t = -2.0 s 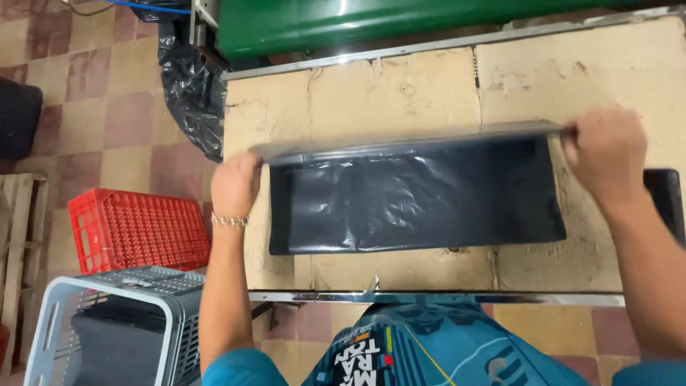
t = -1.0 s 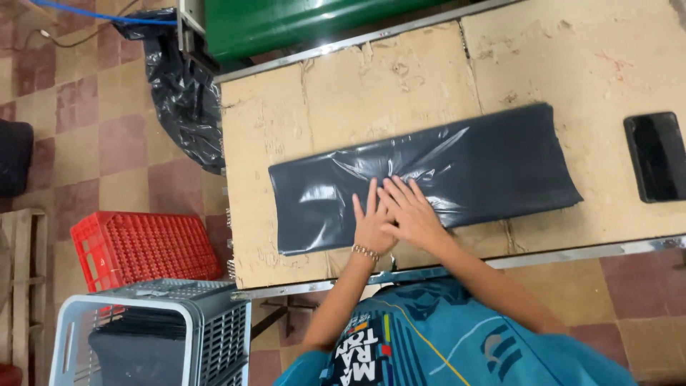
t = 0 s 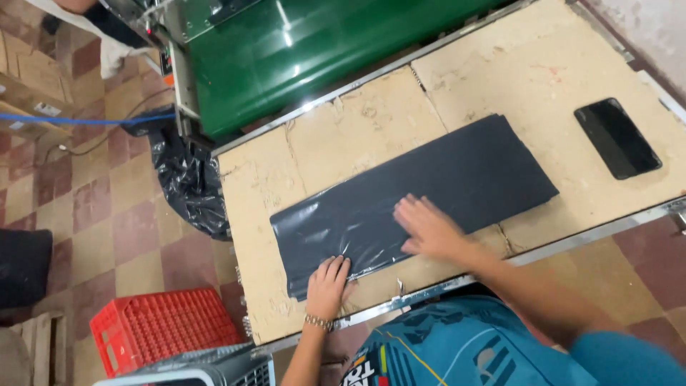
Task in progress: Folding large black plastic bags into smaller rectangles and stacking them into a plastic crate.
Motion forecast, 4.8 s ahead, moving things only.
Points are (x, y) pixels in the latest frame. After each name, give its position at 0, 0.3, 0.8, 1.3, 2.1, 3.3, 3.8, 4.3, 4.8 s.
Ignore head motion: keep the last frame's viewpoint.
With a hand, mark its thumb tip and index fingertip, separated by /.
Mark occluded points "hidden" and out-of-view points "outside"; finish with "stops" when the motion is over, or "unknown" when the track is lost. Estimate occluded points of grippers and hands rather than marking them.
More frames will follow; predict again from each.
black plastic bag bundle: (413, 204) (415, 222) (469, 205) (476, 199) (453, 259) outside outside outside outside
left hand: (356, 283)/(347, 260) (391, 295)/(381, 291) (386, 212)/(393, 216) (390, 216)/(388, 223) (433, 243)/(421, 233) outside outside outside outside
right hand: (405, 245)/(402, 209) (387, 296)/(379, 274) (489, 242)/(467, 247) (499, 241)/(497, 240) (470, 203)/(465, 193) outside outside outside outside

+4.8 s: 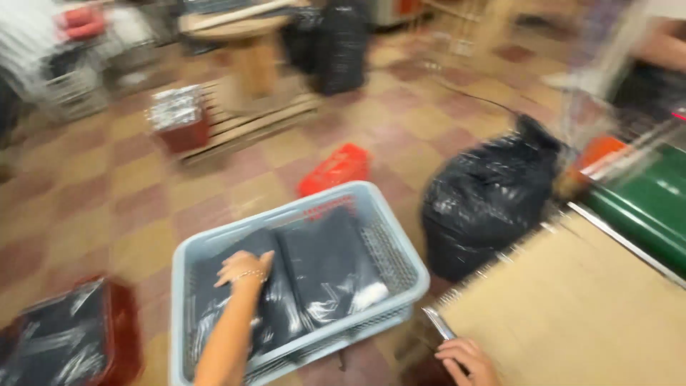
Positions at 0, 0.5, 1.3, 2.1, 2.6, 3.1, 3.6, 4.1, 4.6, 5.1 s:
black plastic bag bundle: (244, 300) (336, 282) hidden hidden hidden hidden hidden hidden hidden hidden
left hand: (273, 253)/(242, 261) (526, 376)/(520, 355) outside outside outside outside outside (533, 323)/(514, 316) (502, 364)/(496, 353) (552, 367)/(558, 344)
right hand: (444, 361)/(437, 359) outside outside outside outside outside outside outside outside outside

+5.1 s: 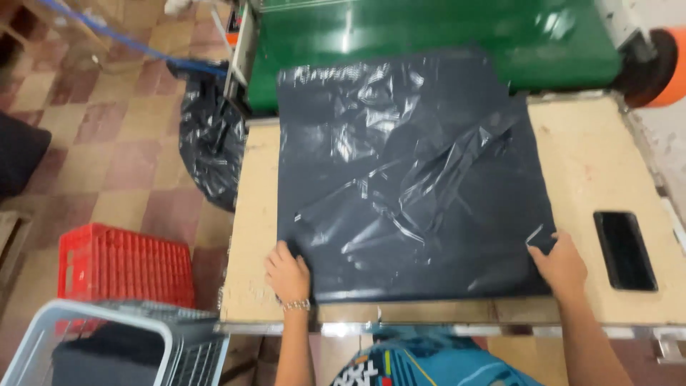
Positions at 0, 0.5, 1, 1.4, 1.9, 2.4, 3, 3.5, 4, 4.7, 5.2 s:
black plastic bag bundle: (407, 182) (418, 162) (429, 138) (409, 152) (411, 147) (417, 154) (420, 167) (428, 167) (429, 177) (445, 217) (445, 222)
left hand: (302, 259)/(289, 244) (336, 158)/(330, 162) (382, 180)/(377, 156) (318, 141)/(290, 135) (323, 135)/(320, 129) (335, 151)/(328, 133) (258, 159)/(264, 154) (310, 176)/(311, 173) (311, 134)/(308, 127) (329, 275)/(316, 255) (365, 254)/(353, 225)
right hand: (534, 245)/(552, 235) (446, 192)/(439, 172) (412, 167)/(404, 149) (478, 98)/(504, 101) (482, 88)/(488, 85) (504, 137)/(509, 130) (508, 138)/(500, 138) (540, 156)/(524, 161) (493, 119)/(497, 112) (510, 272)/(513, 264) (435, 253)/(451, 221)

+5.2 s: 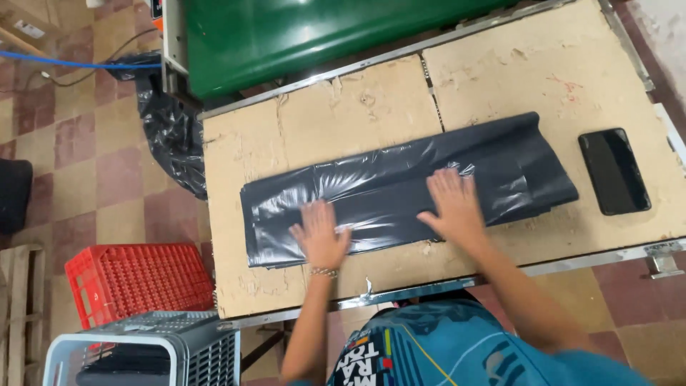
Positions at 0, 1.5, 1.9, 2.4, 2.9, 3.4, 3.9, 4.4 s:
black plastic bag bundle: (407, 193) (432, 201) (461, 200) (458, 206) (468, 202) (475, 201) (232, 296) outside
left hand: (348, 231)/(329, 204) (372, 200)/(383, 224) (399, 223)/(390, 229) (442, 181)/(442, 161) (443, 155)/(427, 147) (463, 159)/(450, 141) outside outside
right hand: (418, 216)/(430, 179) (437, 252)/(443, 258) (491, 243)/(476, 242) (523, 144)/(542, 133) (532, 187)/(526, 188) (519, 163)/(539, 138) (318, 272)/(311, 257) outside/(67, 381)

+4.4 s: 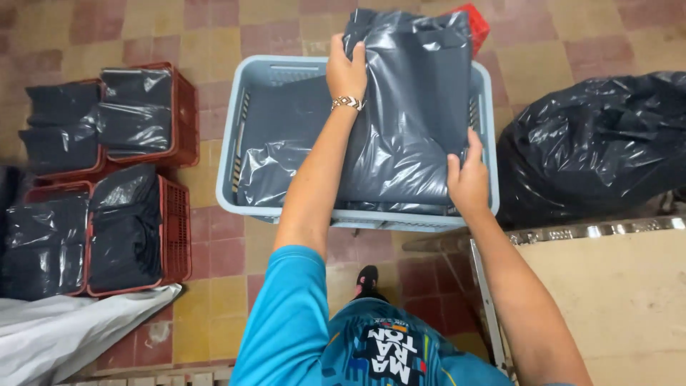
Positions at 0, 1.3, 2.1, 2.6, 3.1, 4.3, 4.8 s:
black plastic bag bundle: (407, 113) (394, 146) (432, 150) stops
left hand: (360, 47)/(354, 45) (439, 122)/(394, 95) (462, 130)/(450, 103) outside outside outside outside
right hand: (455, 158)/(473, 132) (367, 218)/(375, 221) (596, 383)/(585, 372) outside outside outside outside

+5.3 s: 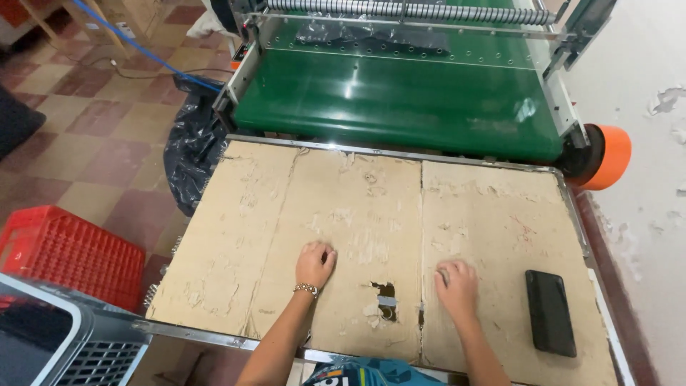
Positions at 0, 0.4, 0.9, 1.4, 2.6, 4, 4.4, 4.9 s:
black plastic bag bundle: (372, 30) (372, 30) (372, 30) (372, 30) (323, 239) (371, 218) (377, 242) (376, 240)
left hand: (334, 252)/(330, 255) (341, 243)/(336, 247) (357, 175)/(354, 181) (345, 135)/(354, 145) (118, 338)/(110, 325) (226, 271)/(223, 279) (345, 311)/(341, 282) (290, 278)/(270, 255)
right hand: (436, 271)/(438, 265) (405, 248)/(416, 231) (401, 249)/(413, 232) (399, 252)/(413, 236) (456, 311)/(450, 314) (495, 311)/(502, 301) (386, 324)/(382, 296) (425, 290)/(440, 264)

